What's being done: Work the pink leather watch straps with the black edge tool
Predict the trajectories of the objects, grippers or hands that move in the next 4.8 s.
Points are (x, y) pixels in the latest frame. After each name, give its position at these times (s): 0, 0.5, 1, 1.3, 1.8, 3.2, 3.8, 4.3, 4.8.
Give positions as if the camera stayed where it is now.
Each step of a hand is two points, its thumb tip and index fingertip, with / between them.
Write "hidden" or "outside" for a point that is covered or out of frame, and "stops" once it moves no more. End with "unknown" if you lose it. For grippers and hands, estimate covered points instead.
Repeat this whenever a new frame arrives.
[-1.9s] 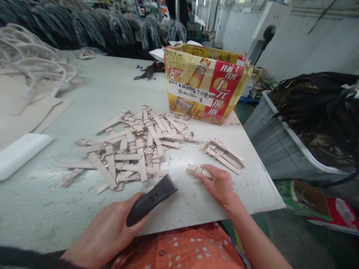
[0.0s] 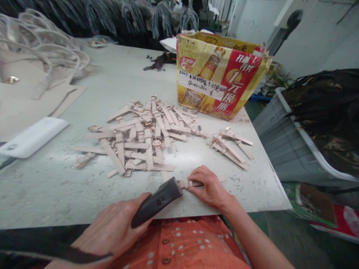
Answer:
black electric edge trimmer: (158, 202) (162, 193) (163, 194) (165, 193) (167, 194) (166, 192) (166, 188) (164, 190) (163, 193)
left hand: (148, 214)/(152, 210) (155, 202)/(153, 208) (156, 202)/(152, 209) (156, 202)/(154, 207) (159, 204)/(159, 205) (158, 202)/(156, 207) (158, 198)/(156, 199) (156, 201)/(155, 204) (156, 204)/(156, 205)
right hand: (189, 188)/(185, 184) (191, 187)/(186, 186) (196, 186)/(189, 186) (196, 187)/(189, 184) (191, 185)/(193, 188) (191, 181)/(184, 171) (193, 186)/(190, 184) (194, 184)/(190, 187) (190, 183)/(189, 187)

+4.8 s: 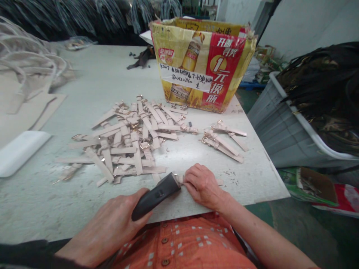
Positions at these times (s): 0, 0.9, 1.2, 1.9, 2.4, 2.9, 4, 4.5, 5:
black electric edge trimmer: (156, 196) (160, 197) (161, 197) (162, 193) (172, 190) (151, 192) (155, 184) (154, 183) (149, 200)
pink leather buckle strap: (192, 181) (191, 182) (193, 184) (195, 181) (193, 177) (194, 181) (190, 181) (191, 179) (218, 144)
left hand: (149, 208)/(150, 209) (149, 210)/(153, 209) (148, 211)/(153, 206) (150, 206)/(154, 204) (158, 202)/(162, 197) (144, 204)/(145, 200) (146, 197)/(148, 196) (148, 195)/(151, 191) (138, 215)/(146, 201)
right hand: (184, 182)/(184, 186) (186, 176)/(178, 177) (187, 187)/(183, 182) (194, 185)/(183, 169) (195, 185)/(183, 168) (195, 189)/(182, 168) (185, 185)/(184, 181) (184, 181)/(183, 177) (206, 145)/(205, 138)

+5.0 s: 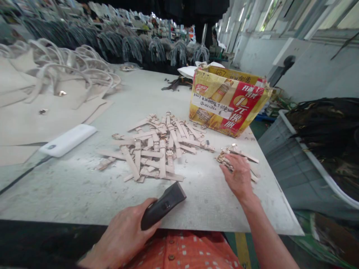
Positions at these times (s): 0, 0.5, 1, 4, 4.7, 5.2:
black electric edge trimmer: (164, 205) (155, 220) (158, 218) (177, 206) (168, 201) (165, 217)
pink leather buckle strap: (164, 176) (163, 177) (207, 194) (208, 195) (202, 196) (206, 203)
left hand: (154, 217)/(159, 206) (144, 236)/(152, 220) (154, 231)/(155, 217) (170, 215)/(169, 214) (164, 210)/(162, 206) (157, 228)/(158, 225)
right hand: (222, 163)/(221, 156) (175, 183)/(174, 181) (223, 194)/(217, 196) (207, 199)/(199, 184) (204, 197)/(203, 201) (201, 206)/(199, 212)

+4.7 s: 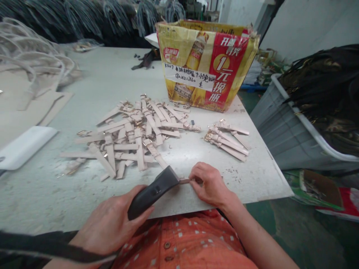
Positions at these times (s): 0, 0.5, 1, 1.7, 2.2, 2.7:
black electric edge trimmer: (154, 192) (153, 208) (157, 201) (160, 198) (158, 199) (157, 197)
pink leather buckle strap: (190, 181) (194, 187) (194, 186) (192, 186) (193, 187) (193, 182)
left hand: (148, 203)/(150, 198) (144, 221)/(148, 216) (150, 213)/(147, 217) (152, 211)/(148, 218) (150, 212)/(147, 217) (150, 210)/(149, 211)
right hand: (193, 180)/(192, 184) (189, 190)/(188, 197) (186, 187)/(183, 193) (185, 182)/(184, 188) (189, 173)/(190, 182) (181, 186)/(183, 183)

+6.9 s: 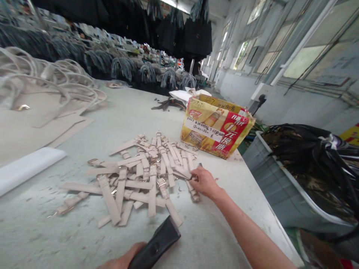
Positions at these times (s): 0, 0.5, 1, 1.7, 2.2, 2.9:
black electric edge trimmer: hidden (152, 249) (162, 264) (159, 263) (157, 262) (165, 267)
pink leather buckle strap: (195, 178) (201, 197) (202, 219) (201, 234) (201, 234) (205, 239)
pink leather buckle strap: (191, 188) (186, 199) stops
right hand: (193, 181)/(189, 179) (201, 206)/(193, 197) (193, 224)/(190, 218) (192, 239)/(187, 233) (190, 239)/(188, 241) (195, 241)/(203, 247)

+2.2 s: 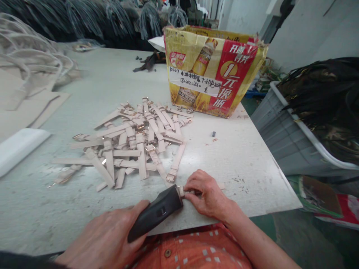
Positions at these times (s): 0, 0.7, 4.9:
black electric edge trimmer: (156, 212) (163, 215) (161, 202)
left hand: (140, 229)/(148, 220) (150, 231)/(153, 233) (158, 210)/(156, 208)
right hand: (185, 195)/(183, 196) (189, 196)/(196, 201) (188, 191)/(183, 179)

